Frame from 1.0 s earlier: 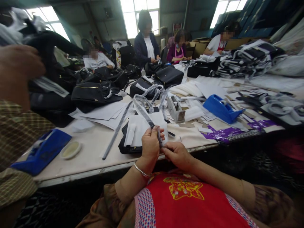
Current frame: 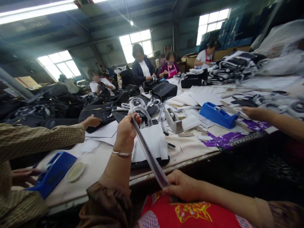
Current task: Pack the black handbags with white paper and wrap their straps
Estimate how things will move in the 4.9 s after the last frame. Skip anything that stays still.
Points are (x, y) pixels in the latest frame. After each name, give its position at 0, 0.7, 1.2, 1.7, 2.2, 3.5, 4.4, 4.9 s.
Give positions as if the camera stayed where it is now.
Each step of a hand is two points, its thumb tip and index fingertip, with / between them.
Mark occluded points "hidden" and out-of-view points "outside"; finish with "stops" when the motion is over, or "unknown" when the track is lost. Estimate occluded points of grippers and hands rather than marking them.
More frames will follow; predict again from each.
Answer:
black strap in translucent sleeve: (143, 144) (135, 136) (147, 133) (151, 134) (137, 141) (126, 149) (119, 144) (117, 146)
left hand: (131, 113)/(134, 113) (148, 146)/(150, 147) (158, 157)/(161, 158) (154, 153)/(151, 157) (145, 154)/(146, 154) (149, 160)/(154, 163) (143, 148)/(143, 152) (137, 149)/(137, 150)
right hand: (164, 194)/(173, 198) (165, 160)/(171, 167) (157, 156)/(162, 160) (161, 157)/(156, 161) (158, 152)/(158, 152) (160, 158)/(162, 158) (162, 155)/(160, 158) (160, 152)/(157, 151)

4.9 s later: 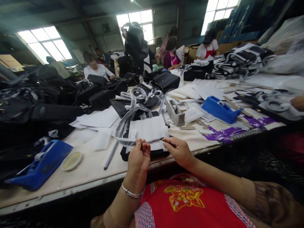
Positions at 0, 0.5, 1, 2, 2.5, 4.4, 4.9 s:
black strap in translucent sleeve: (119, 136) (119, 136) (139, 133) (150, 144) (146, 141) hidden hidden
stack of white paper sheets: (97, 120) (97, 120) (97, 120) (97, 120) (97, 120) hidden (92, 125)
left hand: (140, 140)/(140, 141) (143, 140)/(143, 142) (161, 149)/(164, 155) (157, 154)/(156, 155) (154, 152)/(154, 156) unknown
right hand: (164, 143)/(161, 142) (165, 140)/(164, 143) (161, 145)/(163, 155) (160, 155)/(160, 158) (156, 148)/(162, 154) unknown

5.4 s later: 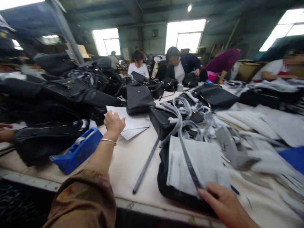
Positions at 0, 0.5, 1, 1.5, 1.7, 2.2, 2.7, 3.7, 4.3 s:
black strap in translucent sleeve: (189, 165) (206, 172) (225, 172) (230, 174) (226, 171) (239, 192) (247, 197) (248, 204) (233, 168)
left hand: (125, 118)/(118, 114) (231, 209)/(217, 221) (239, 217)/(231, 215) (253, 225)/(236, 223) (258, 223)/(241, 218) outside outside outside (236, 183)/(230, 188)
right hand: (199, 191)/(208, 204) (225, 211)/outside outside (236, 224)/outside (240, 225)/(234, 222) outside outside outside (241, 168)/(242, 178)

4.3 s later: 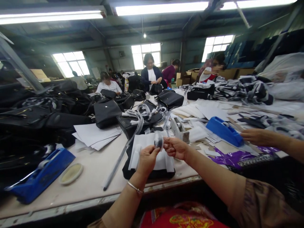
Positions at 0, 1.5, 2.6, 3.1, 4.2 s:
black strap in translucent sleeve: (159, 141) (154, 136) (157, 135) (157, 141) (167, 168)
black handbag with white foam cover: (149, 157) (149, 157) (149, 157) (149, 157) (145, 169)
small white foam roll: hidden (169, 162) (169, 162) (164, 161) (177, 188)
left hand: (160, 148)/(159, 153) (153, 135)/(150, 142) (159, 134)/(156, 140) (159, 141)/(157, 147) (170, 185)/(167, 194)
right hand: (161, 139)/(165, 145) (156, 142)/(158, 145) (165, 140)/(165, 140) (166, 171)/(169, 170) (174, 190)/(174, 192)

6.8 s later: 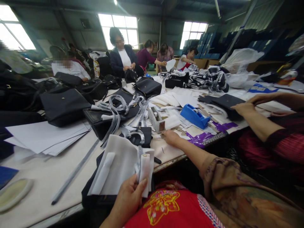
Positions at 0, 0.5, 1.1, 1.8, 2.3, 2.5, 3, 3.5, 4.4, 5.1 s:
black strap in translucent sleeve: (139, 161) (138, 160) (138, 159) (137, 159) (137, 160) (137, 159) (136, 163) (136, 166) (135, 168) (134, 169)
black handbag with white foam cover: (116, 174) (117, 172) (117, 171) (118, 172) (118, 172) (121, 168) (119, 170) (111, 171) (108, 174) (109, 174)
small white foam roll: (145, 172) (143, 172) (142, 171) (142, 170) (141, 171) (140, 168) (142, 171) (145, 175) (143, 175) (141, 175)
small brown cardboard strip: (157, 133) (157, 133) (157, 133) (172, 151) (169, 156) (166, 170) (156, 184) hidden hidden hidden
left hand: (148, 178)/(147, 184) (146, 179)/(145, 185) (144, 179)/(144, 184) (144, 179)/(143, 185) (144, 179)/(143, 185) (144, 177)/(142, 184) (146, 180)/(143, 186) (144, 185)/(142, 191) (141, 186)/(138, 195) (140, 186)/(139, 196)
right hand: (164, 138)/(162, 135) (168, 141)/(166, 142) (166, 147)/(163, 142) (178, 154)/(175, 147) (172, 154)/(178, 156) (164, 163)/(163, 160) (155, 169)/(154, 175) (144, 182)/(145, 183) (137, 191)/(132, 180) (148, 197)/(141, 181)

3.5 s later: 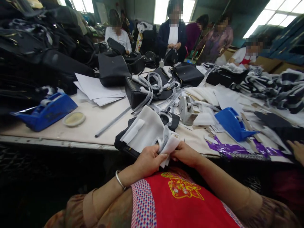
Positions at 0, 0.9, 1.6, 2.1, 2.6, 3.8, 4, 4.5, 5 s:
black strap in translucent sleeve: (164, 138) (163, 139) (161, 139) (161, 138) (157, 147) stops
small white foam roll: (169, 149) (168, 147) (166, 147) (164, 146) (161, 156) (162, 161) (160, 155) (162, 160) (161, 161)
left hand: (168, 155)/(163, 159) (164, 154)/(159, 160) (164, 154)/(159, 161) (162, 154)/(157, 159) (168, 163)/(161, 159) (165, 156)/(163, 158) stops
right hand: (166, 153)/(166, 155) (163, 155)/(158, 147) (169, 165)/(164, 151) (166, 159)/(166, 161) (163, 157)/(162, 157) (156, 153)/(159, 154) (158, 157)/(153, 150) (160, 151)/(160, 154) (159, 153)/(160, 158)

